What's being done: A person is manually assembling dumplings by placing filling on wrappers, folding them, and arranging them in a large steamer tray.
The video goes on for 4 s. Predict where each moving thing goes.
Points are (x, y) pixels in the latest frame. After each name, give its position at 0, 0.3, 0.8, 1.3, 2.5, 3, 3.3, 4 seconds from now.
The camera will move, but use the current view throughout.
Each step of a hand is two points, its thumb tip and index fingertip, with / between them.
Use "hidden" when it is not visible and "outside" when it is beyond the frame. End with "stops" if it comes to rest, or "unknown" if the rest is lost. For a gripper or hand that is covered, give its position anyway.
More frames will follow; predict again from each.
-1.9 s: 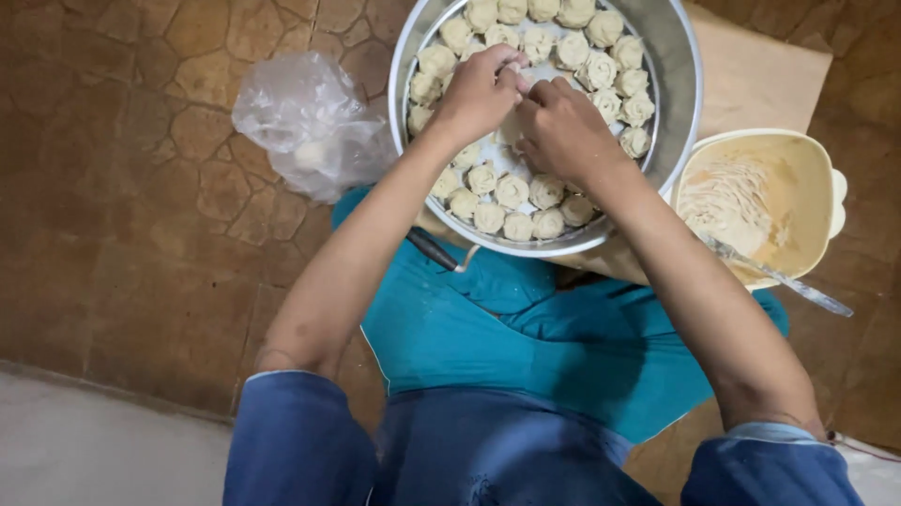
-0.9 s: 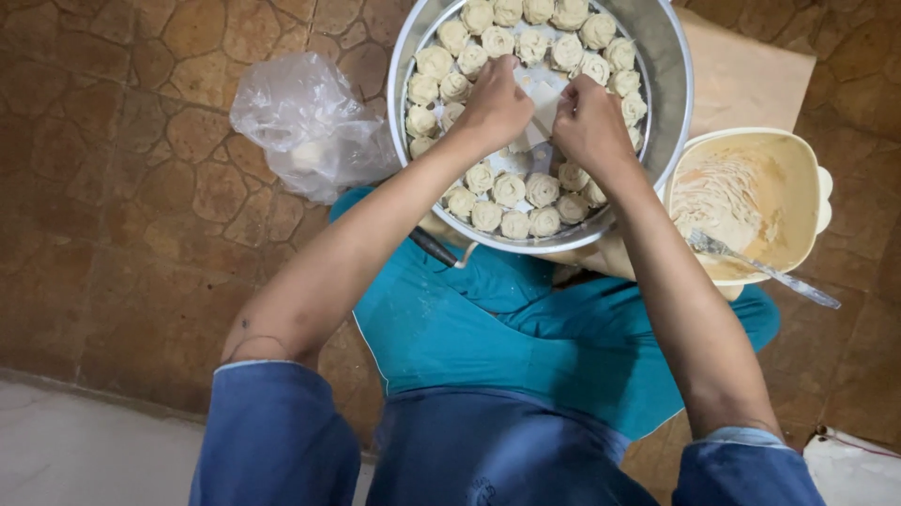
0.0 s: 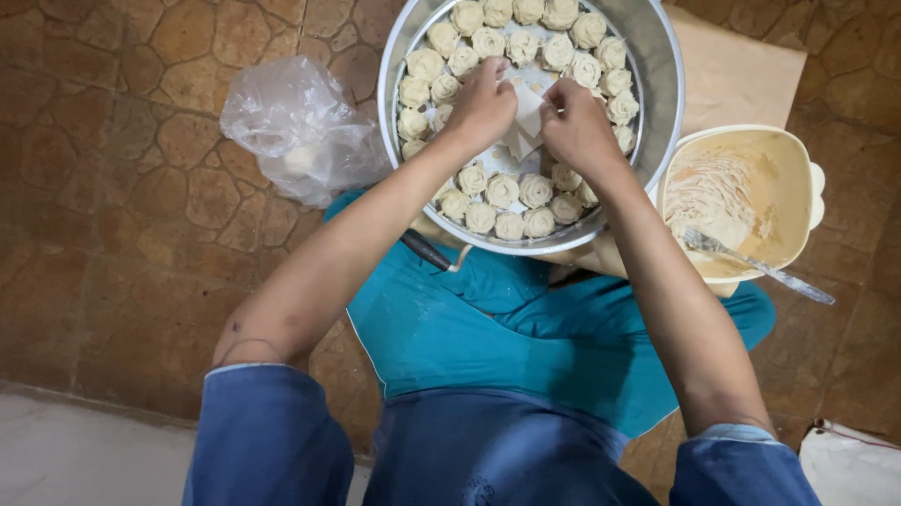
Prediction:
square white dumpling wrapper: (527, 110) (537, 112) (551, 171) (566, 230) (620, 279) (613, 259) (629, 261) (646, 255)
metal fork: (757, 264) (757, 264) (757, 264) (757, 264) (757, 264) (757, 264) (758, 266) (772, 241)
left hand: (509, 93)/(510, 67) (518, 69)/(525, 70) (513, 117)/(567, 126) (535, 159)/(612, 137) (604, 215)/(669, 209) (606, 208)/(660, 205) (625, 212)/(678, 209) (648, 207)/(689, 201)
right hand: (544, 110)/(538, 113) (566, 98)/(562, 108) (593, 184)/(586, 182) (564, 254)/(580, 219) (625, 298)/(637, 269) (735, 283)/(758, 255) (761, 275)/(772, 261) (782, 239)/(784, 243)

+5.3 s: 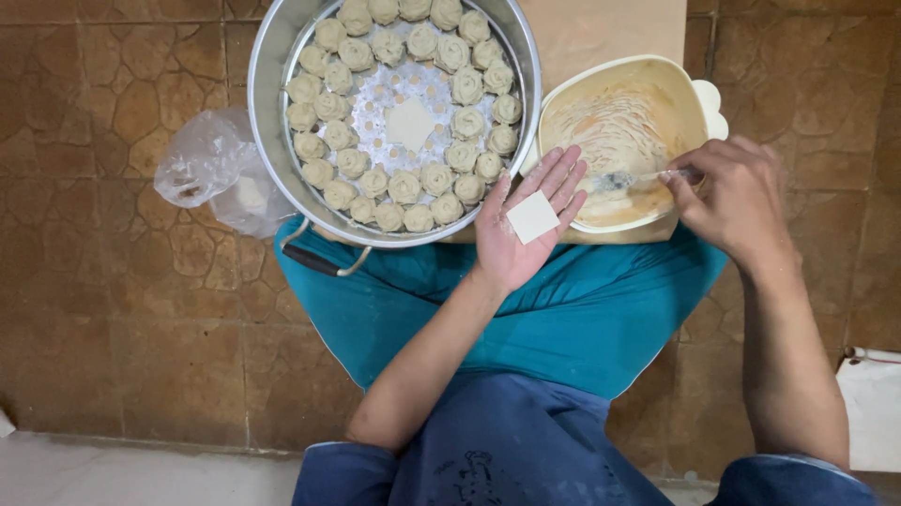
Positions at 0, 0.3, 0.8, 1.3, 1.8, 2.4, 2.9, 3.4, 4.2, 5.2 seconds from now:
square white dumpling wrapper: (532, 218) (532, 218) (538, 211) (555, 238) (567, 228) (577, 241) (582, 259) (582, 276) (585, 257) (570, 231)
metal fork: (662, 177) (679, 174) (696, 192) (641, 236) (651, 245) (661, 240) (672, 248) (671, 250) (677, 247) (708, 229)
left hand: (507, 173)/(561, 149) (506, 171)/(560, 149) (517, 160)/(572, 147) (532, 176)/(611, 177) (535, 194)/(592, 191) (556, 231)/(593, 232) (567, 245)/(603, 244) (563, 261)/(604, 280) (560, 247)/(579, 265) (546, 227)/(580, 210)
right hand: (669, 176)/(674, 171) (696, 171)/(697, 170) (722, 188)/(723, 187) (660, 220)/(669, 223) (687, 228)/(697, 253) (692, 233)/(689, 229) (687, 242)/(681, 232) (687, 240)/(685, 234) (701, 230)/(700, 228) (742, 224)/(730, 227)

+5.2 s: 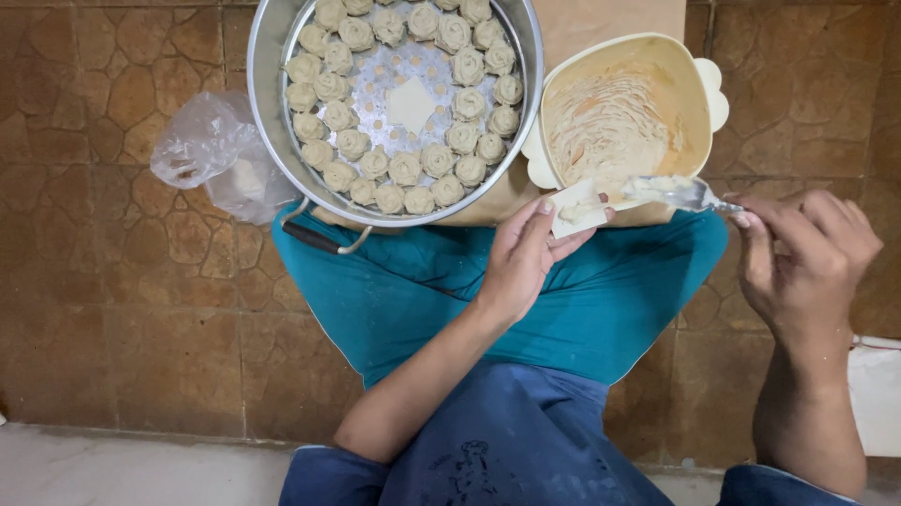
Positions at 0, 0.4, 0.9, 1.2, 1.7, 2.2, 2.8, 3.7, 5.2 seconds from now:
square white dumpling wrapper: (576, 209) (574, 196) (554, 179) (555, 183) (558, 180) (564, 183) (592, 245) (586, 230) (587, 229)
metal fork: (715, 204) (746, 167) (690, 153) (666, 154) (656, 155) (702, 156) (680, 208) (698, 200) (703, 217)
left hand: (552, 205)/(586, 188) (553, 192)/(579, 177) (535, 177)/(558, 162) (536, 179)/(556, 167) (540, 174)/(564, 163) (545, 175)/(570, 171) (581, 222)/(614, 226) (560, 220)/(594, 211) (559, 224)/(589, 211)
right hand: (748, 202)/(736, 205) (775, 173)/(770, 181) (720, 145)/(730, 174) (675, 149)/(699, 162) (670, 146)/(682, 157) (729, 151)/(732, 160) (722, 193)/(696, 197) (745, 181)/(736, 191) (781, 218)/(730, 207)

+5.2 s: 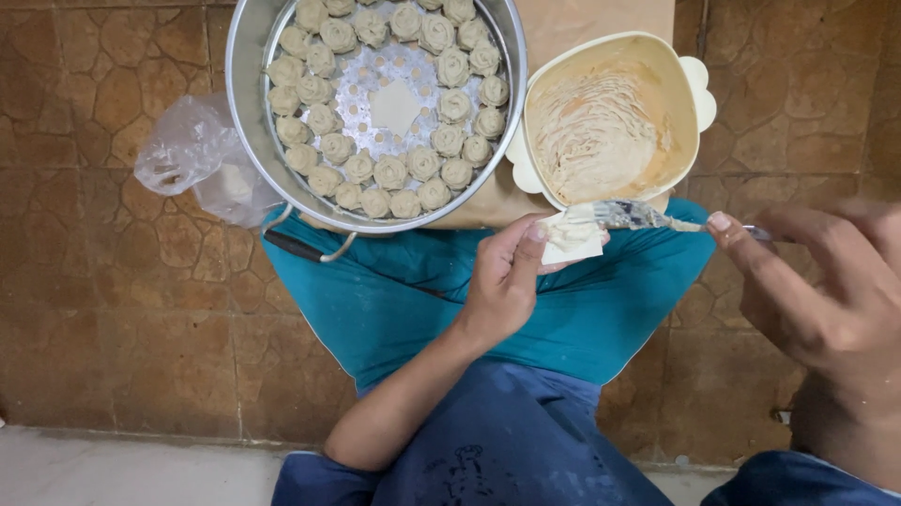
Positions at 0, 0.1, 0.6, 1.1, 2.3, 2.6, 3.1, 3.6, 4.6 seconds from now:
square white dumpling wrapper: (570, 236) (569, 235) (551, 231) (530, 222) (545, 237) (534, 226) stops
metal fork: (686, 226) (684, 228) (692, 243) (652, 245) (672, 255) (654, 239) (631, 230) (654, 220) (649, 213)
left hand: (541, 232)/(573, 218) (540, 232)/(572, 217) (519, 232)/(553, 209) (500, 230)/(532, 193) (513, 231)/(543, 236) (500, 235)/(529, 217) (498, 229)/(518, 202) (497, 228)/(526, 213) (498, 218)/(528, 210)
right hand: (763, 228)/(712, 216) (763, 232)/(712, 224) (739, 248)/(725, 248) (700, 257)/(676, 266) (717, 256)/(687, 265) (715, 236)/(675, 247) (679, 225)/(646, 235) (701, 215)/(679, 226) (705, 201)/(668, 215)

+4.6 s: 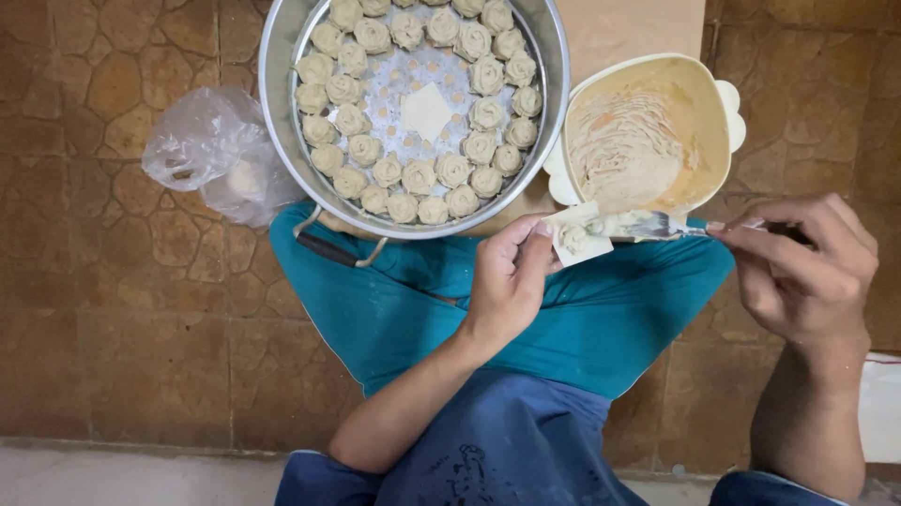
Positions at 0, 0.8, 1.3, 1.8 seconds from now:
metal fork: (693, 231) (710, 240) stops
left hand: (546, 230)/(571, 222) (561, 256)/(592, 233) (545, 220)/(566, 241) (551, 222)/(575, 205)
right hand: (750, 222)/(713, 233) (772, 233)/(730, 243) stops

